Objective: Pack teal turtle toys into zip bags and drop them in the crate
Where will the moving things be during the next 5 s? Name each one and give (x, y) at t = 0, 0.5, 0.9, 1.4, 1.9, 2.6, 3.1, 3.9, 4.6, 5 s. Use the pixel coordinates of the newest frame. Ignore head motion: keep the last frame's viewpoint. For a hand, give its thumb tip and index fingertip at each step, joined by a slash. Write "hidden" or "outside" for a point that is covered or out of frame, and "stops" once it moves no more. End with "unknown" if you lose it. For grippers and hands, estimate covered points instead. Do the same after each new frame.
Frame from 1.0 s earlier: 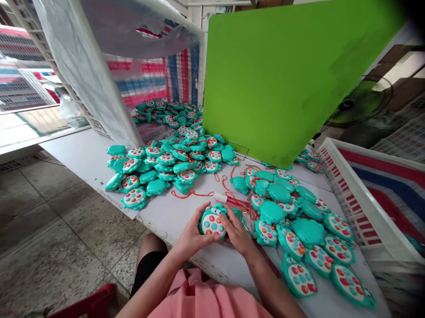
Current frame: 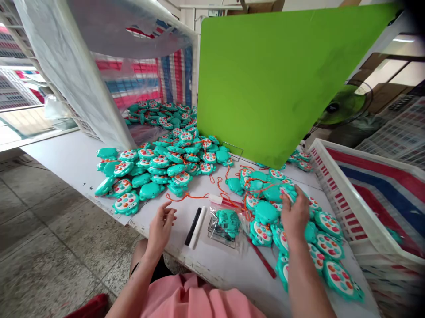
teal turtle toy: hidden hidden (221, 154) (225, 160) (202, 215) (204, 222) (220, 211) (262, 193) (283, 177) (275, 180)
left hand: (175, 211)/(172, 203) (177, 218)/(178, 212) (174, 218)/(177, 214) (179, 218)/(180, 213) (194, 214)/(198, 212) (206, 228)/(195, 203) (190, 215)/(193, 206) (172, 216)/(172, 212) stops
right hand: (281, 195)/(291, 185) (236, 170)/(237, 159) (219, 164)/(219, 151) (224, 158)/(225, 155) (206, 216)/(207, 199) unknown

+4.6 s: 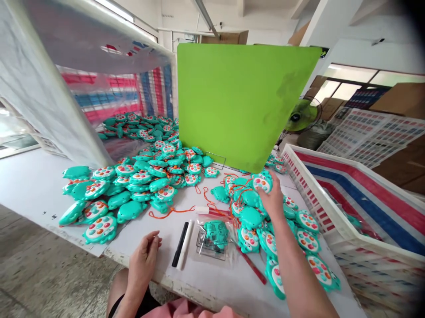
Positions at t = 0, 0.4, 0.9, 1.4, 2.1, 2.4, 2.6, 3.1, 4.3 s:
teal turtle toy: (212, 172) (212, 172) (209, 171) (207, 176) (185, 234) (186, 235) (189, 237) (190, 237) hidden
left hand: (158, 239)/(158, 233) (159, 238)/(160, 233) (160, 240)/(161, 236) (167, 238)/(170, 233) (176, 231)/(177, 219) (184, 236)/(181, 220) (188, 239)/(183, 220) (199, 247)/(182, 217) (114, 229)/(94, 222)
right hand: (258, 188)/(268, 173) (252, 188)/(248, 184) (205, 178)/(208, 167) (208, 175)/(208, 169) (198, 224)/(193, 218) (198, 226)/(192, 220) (193, 233)/(190, 223) (197, 230)/(192, 225) (199, 228)/(191, 222)

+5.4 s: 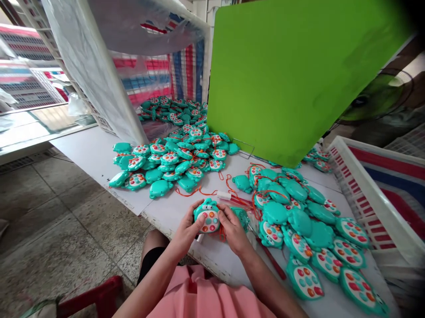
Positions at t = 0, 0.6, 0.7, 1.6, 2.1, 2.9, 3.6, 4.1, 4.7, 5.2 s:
teal turtle toy: (208, 217) (211, 220) (210, 219) (295, 199) stops
teal turtle toy: (160, 188) (160, 188) (160, 188) (160, 187) (206, 216) (210, 226) (218, 239) (211, 222) (212, 226) (210, 228)
left hand: (203, 213)/(204, 201) (220, 233)/(203, 198) (219, 230)/(203, 198) (159, 193)/(153, 186) (200, 214)/(200, 204) (208, 221)/(206, 209) (220, 237)/(216, 214) (201, 214)/(207, 206) (214, 229)/(203, 199) (201, 210)/(208, 206)
right hand: (219, 211)/(213, 206) (215, 216)/(213, 209) (216, 216)/(213, 208) (235, 216)/(230, 206) (218, 215)/(213, 204) (219, 219)/(210, 214) (221, 213)/(224, 228) (216, 225)/(213, 213) (217, 232)/(216, 209) (218, 235)/(207, 218)

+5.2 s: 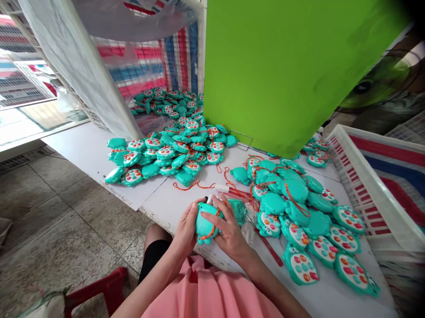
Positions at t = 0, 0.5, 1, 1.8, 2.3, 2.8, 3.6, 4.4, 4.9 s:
teal turtle toy: (207, 222) (321, 186) (311, 192) (319, 203) (319, 203) (319, 203) (319, 203) hidden hidden
teal turtle toy: (115, 175) (116, 173) (101, 173) (200, 217) (207, 216) (202, 211) (204, 216) (312, 193) (308, 197)
teal turtle toy: (131, 158) (131, 158) (131, 158) (131, 158) (131, 158) (131, 158) (131, 158) (129, 161) (159, 179)
left hand: (198, 204)/(205, 200) (125, 182)/(116, 169) (108, 178)/(100, 173) (196, 207)/(199, 198) (214, 229)/(202, 196) (197, 208)/(195, 194) (192, 204)/(197, 215) (139, 167)/(126, 156) (160, 181)/(149, 169)
right hand: (216, 228)/(204, 211) (310, 188)/(324, 180) (300, 188)/(303, 179) (213, 206)/(208, 203) (214, 211)/(211, 201) (204, 230)/(209, 198) (209, 215)/(205, 214) (304, 190)/(313, 185) (239, 205)/(241, 188)

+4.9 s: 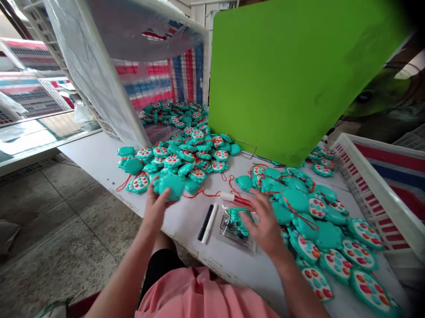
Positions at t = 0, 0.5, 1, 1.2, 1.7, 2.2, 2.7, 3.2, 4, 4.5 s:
teal turtle toy: (169, 186) (220, 226) (215, 228) (217, 236) (214, 267) (221, 262) (222, 261) (220, 264) stops
red craft knife: (279, 262) (279, 262) (279, 262) (279, 262) (279, 262) (274, 258) (268, 266) (243, 256) stops
left hand: (168, 188)/(158, 176) (215, 227)/(214, 211) (213, 227)/(211, 213) (217, 234)/(214, 223) (217, 271)/(217, 253) (224, 261)/(221, 250) (225, 261)/(223, 248) (224, 266)/(222, 252) stops
right hand: (246, 213)/(247, 196) (227, 225)/(218, 217) (225, 223)/(218, 215) (227, 221)/(221, 222) (228, 223)/(222, 222) (273, 257)/(268, 254) (276, 272)/(267, 262) (243, 255)/(237, 253) (229, 250)/(226, 253) (229, 249)/(227, 254)

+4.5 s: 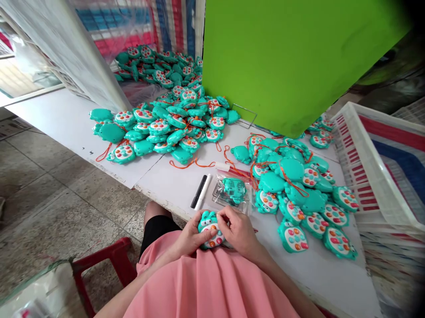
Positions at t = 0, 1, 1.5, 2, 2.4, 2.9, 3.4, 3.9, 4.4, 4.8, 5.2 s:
teal turtle toy: (211, 231) (212, 215) (217, 204) (211, 203) (273, 179) (321, 167) (335, 176) stops
teal turtle toy: (124, 153) (124, 153) (124, 153) (124, 153) (124, 153) (124, 153) (122, 152) (160, 169) (199, 188) (212, 197) (212, 205)
red craft knife: (238, 225) (269, 233) stops
left hand: (215, 231)/(212, 216) (206, 208)/(209, 194) (200, 199)/(211, 191) (215, 211)/(200, 184) (191, 189)/(191, 178) (179, 182)/(179, 178) (136, 160)/(128, 153) (146, 168)/(156, 161) (184, 179)/(201, 179) (199, 191)/(210, 188) (215, 209)/(211, 194)
right hand: (221, 216)/(219, 220) (221, 228)/(221, 205) (231, 198)/(213, 194) (228, 202)/(210, 199) (264, 190)/(265, 181) (305, 172)/(318, 164) (291, 179)/(297, 165) (211, 200)/(205, 192) (216, 194)/(206, 188) (203, 196)/(212, 182) (224, 181)/(218, 186)

